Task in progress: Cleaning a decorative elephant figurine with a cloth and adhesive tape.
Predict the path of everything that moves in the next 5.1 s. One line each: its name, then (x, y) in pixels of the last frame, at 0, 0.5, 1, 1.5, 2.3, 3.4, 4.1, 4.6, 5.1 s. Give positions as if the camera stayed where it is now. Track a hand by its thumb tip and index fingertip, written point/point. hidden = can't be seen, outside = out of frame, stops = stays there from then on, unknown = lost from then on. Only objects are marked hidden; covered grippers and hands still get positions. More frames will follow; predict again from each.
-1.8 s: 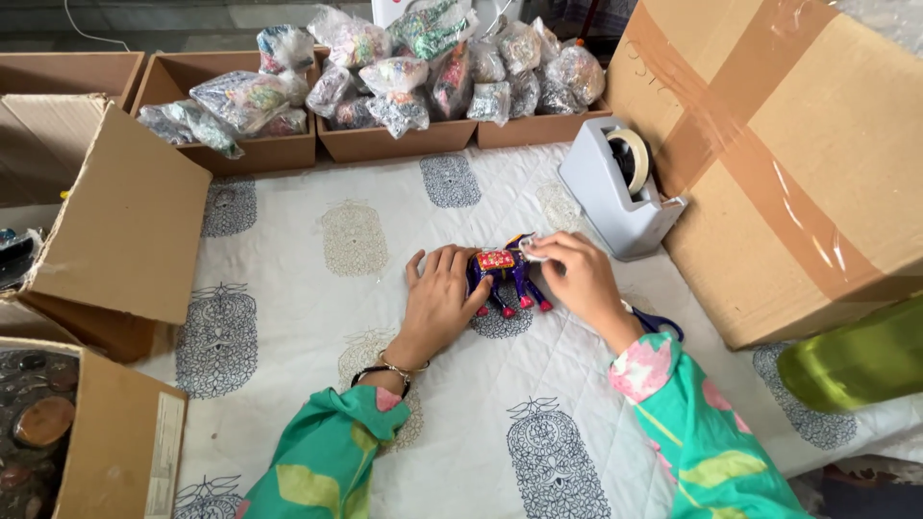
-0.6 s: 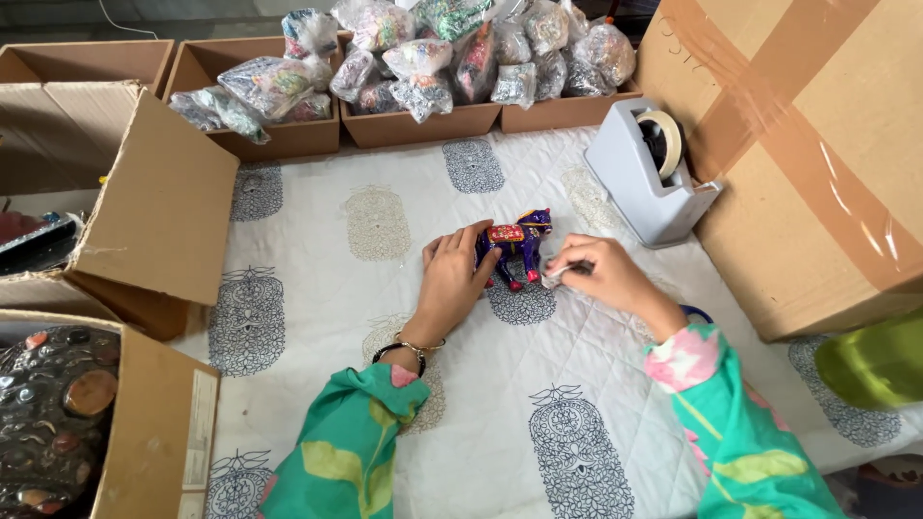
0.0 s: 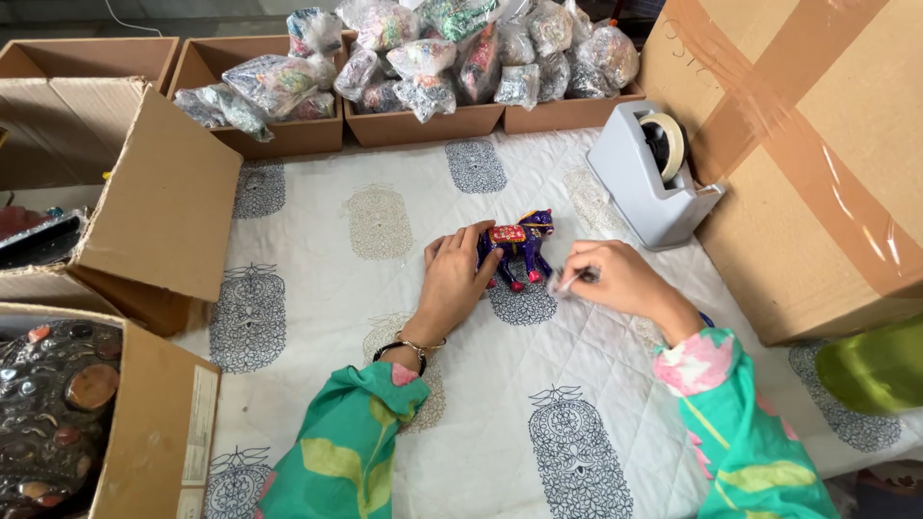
purple painted animal figurine: (512, 245) (505, 242) (505, 241) (515, 239) (511, 255) (514, 266) (513, 261) (511, 274) (533, 258)
small white cloth: (560, 284) (525, 255) (526, 240) (542, 219) (533, 243) (518, 254) (495, 295) (485, 312) (560, 231)
left hand: (498, 250)/(488, 224) (497, 250)/(487, 223) (498, 248)/(488, 222) (502, 251)/(493, 221) (514, 269)/(501, 237) (487, 242)/(486, 221) (490, 240)/(478, 209) (493, 247)/(485, 235) (509, 252)/(506, 237)
right hand: (567, 282)/(561, 283) (543, 268)/(526, 260) (549, 250)/(531, 223) (572, 228)/(545, 207) (552, 257)/(527, 233) (512, 300)/(509, 256) (508, 327)/(501, 321) (497, 342)/(487, 332) (551, 245)/(554, 229)

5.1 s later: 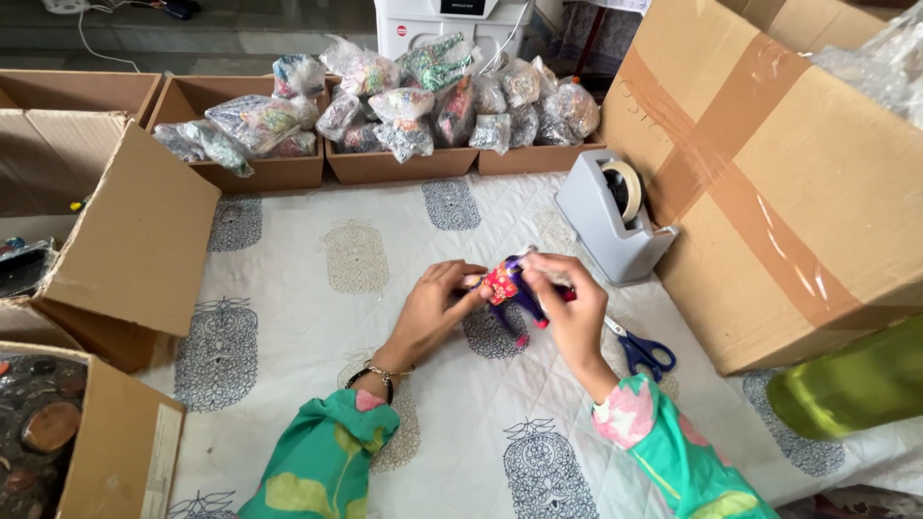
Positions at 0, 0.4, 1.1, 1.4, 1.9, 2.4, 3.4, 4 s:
purple painted animal figurine: (506, 290) (503, 305) (495, 325) (499, 295) (489, 308) (491, 287) stops
small white cloth: (531, 264) (572, 250) (477, 294) (470, 319) (468, 289) (530, 277) (546, 295) (543, 304)
left hand: (483, 284)/(480, 269) (473, 272)/(472, 281) (457, 258)/(470, 268) (480, 278)/(468, 271) (467, 279)/(456, 278) (472, 281)/(458, 286) stops
right hand: (523, 277)/(525, 262) (582, 247)/(559, 260) (503, 305)/(481, 300) (494, 330)/(475, 328) (501, 305)/(480, 290) (552, 279)/(540, 274) (555, 296)/(550, 297) (550, 298)/(543, 297)

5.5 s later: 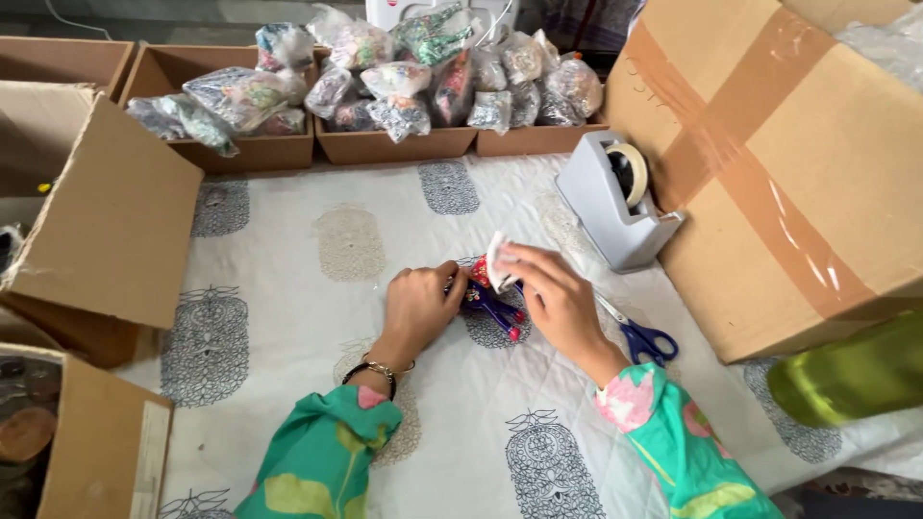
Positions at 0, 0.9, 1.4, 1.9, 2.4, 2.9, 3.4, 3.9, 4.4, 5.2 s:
purple painted animal figurine: (485, 288) (485, 279) (489, 284) (487, 279) (483, 289) (489, 285) (489, 270) (498, 270) (482, 281) (481, 298)
small white cloth: (499, 262) (523, 278) (511, 272) (509, 262) (497, 267) (545, 283) (480, 300) (539, 276) (533, 258) (566, 255)
left hand: (466, 271)/(454, 284) (463, 269)/(450, 281) (469, 274)/(457, 284) (465, 271)/(454, 283) (465, 271)/(452, 284) (466, 273)/(453, 286) (462, 265)/(451, 280) (493, 282)/(475, 248) (484, 268)/(467, 264) (474, 260)/(457, 269)
right hand: (530, 281)/(508, 271) (536, 276)/(524, 276) (536, 287)/(511, 275) (534, 279)/(511, 264) (525, 281)/(503, 269) (553, 279)/(546, 283) (487, 334)/(472, 302) (534, 278)/(529, 262) (532, 262)/(528, 247) (553, 266)/(555, 246)

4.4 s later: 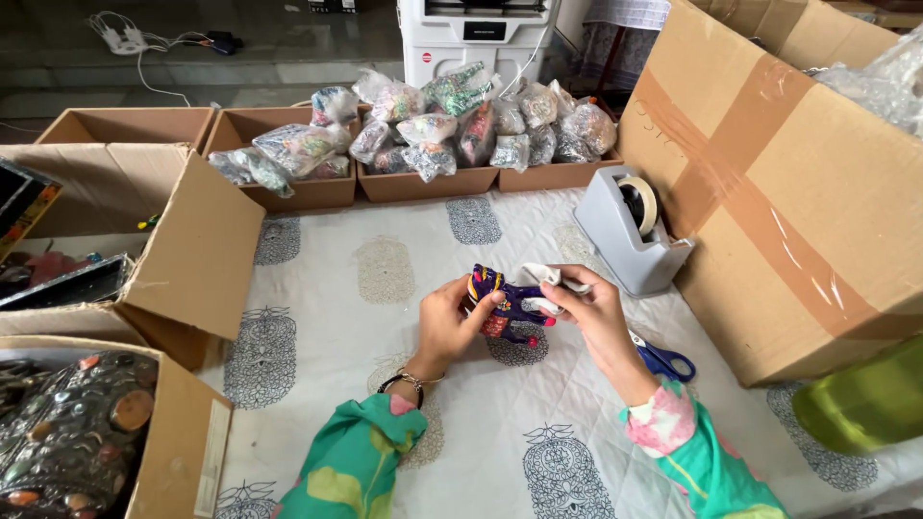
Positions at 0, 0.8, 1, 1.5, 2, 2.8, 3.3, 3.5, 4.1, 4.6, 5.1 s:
purple painted animal figurine: (500, 306) (500, 323) (498, 321) (499, 318) (477, 305) (486, 310) (484, 313) (485, 314) (482, 312) (480, 306) (503, 305)
small white cloth: (548, 285) (579, 282) (520, 285) (555, 309) (489, 326) (537, 331) (512, 339) (536, 284) (517, 297) (518, 330) (556, 294)
left hand: (501, 293)/(487, 290) (493, 286)/(479, 296) (492, 287)/(472, 293) (490, 282)/(474, 293) (474, 281)/(457, 286) (475, 276)/(459, 284) (473, 278)/(457, 289) (474, 277)/(457, 288) (473, 277)/(447, 266) (456, 268)/(448, 268) (479, 280)/(470, 279)
right hand: (547, 289)/(544, 275) (567, 293)/(569, 274) (525, 308)/(521, 289) (562, 316)/(549, 306) (514, 344)/(495, 336) (543, 335)/(542, 338) (534, 349)/(522, 350) (553, 296)/(538, 279) (526, 308)/(516, 294) (494, 345)/(494, 299) (564, 278)/(558, 275)

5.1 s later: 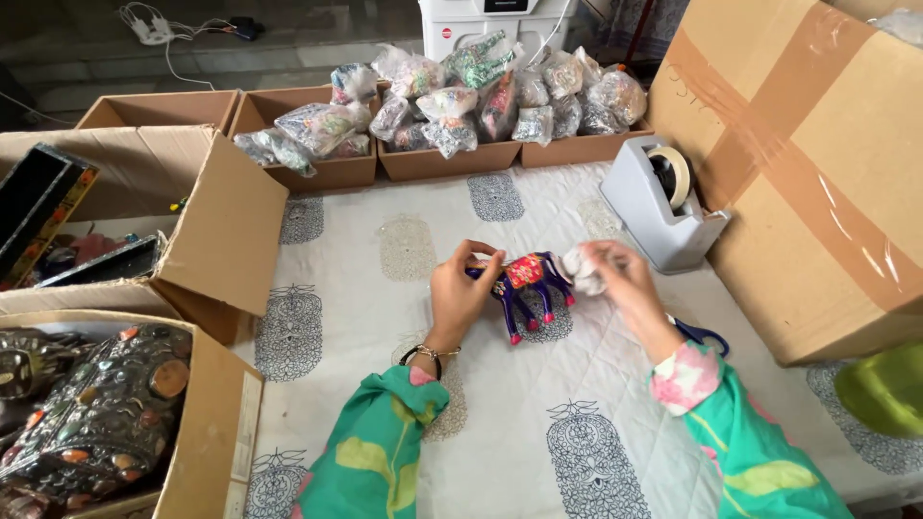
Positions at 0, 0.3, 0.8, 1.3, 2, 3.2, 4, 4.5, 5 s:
purple painted animal figurine: (526, 280) (512, 296) (508, 307) (511, 307) (515, 314) (514, 280) (516, 271) (514, 284) (522, 273)
small white cloth: (581, 270) (522, 278) (501, 284) (509, 281) (505, 289) (535, 264) (489, 321) (522, 278) (489, 308)
left hand: (502, 255)/(493, 254) (491, 255)/(485, 257) (483, 247)/(488, 245) (485, 254)/(488, 246) (491, 257)/(493, 256) (500, 276)/(487, 270) (491, 255)/(484, 273) (507, 268)/(490, 282) (506, 267)/(488, 282)
right hand: (589, 253)/(583, 250) (539, 296)/(515, 265) (521, 298)/(505, 285) (532, 296)/(518, 279) (505, 335)/(503, 275) (550, 277)/(540, 259) (509, 354)/(488, 348) (543, 294)/(523, 280) (514, 326)/(498, 318)

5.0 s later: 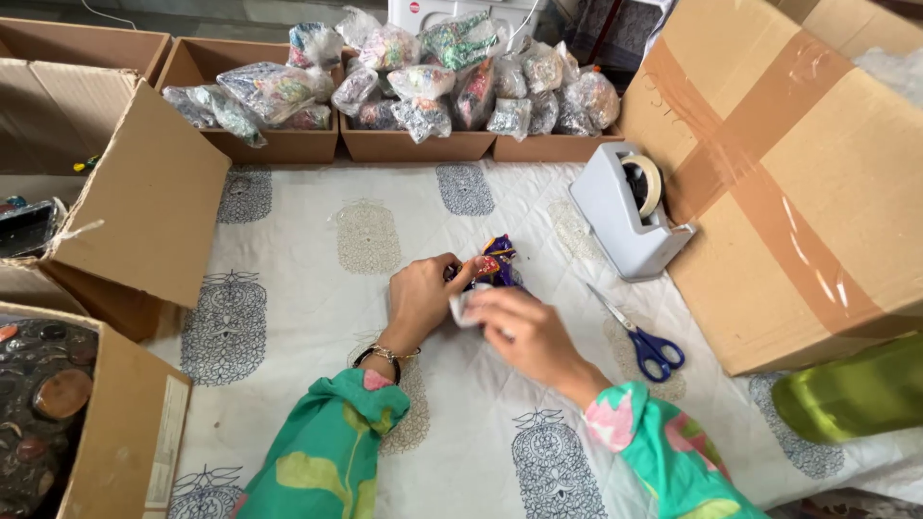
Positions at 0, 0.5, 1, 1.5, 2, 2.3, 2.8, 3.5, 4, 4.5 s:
purple painted animal figurine: (493, 268) (492, 273) (501, 279) (498, 285) (510, 282) (515, 269) (502, 250) (497, 272) (485, 272) (483, 267)
small white cloth: (466, 307) (504, 335) (549, 270) (536, 268) (537, 251) (586, 252) (588, 249) (612, 244) stops
left hand: (478, 262)/(457, 276) (482, 265)/(458, 277) (484, 269)/(469, 282) (497, 294)/(466, 281) (503, 296)/(486, 266) (505, 291)/(494, 251) (484, 275)/(491, 234) (499, 283)/(487, 256) (486, 265)/(461, 252) (481, 283)/(479, 249)
right hand: (486, 325)/(470, 315) (505, 336)/(502, 339) (552, 275)/(540, 270) (547, 275)/(536, 268) (552, 265)/(538, 258) (581, 256)/(570, 249) (555, 257)/(565, 225) (497, 303)/(502, 265) (501, 305)/(505, 276) (529, 283)/(539, 259)

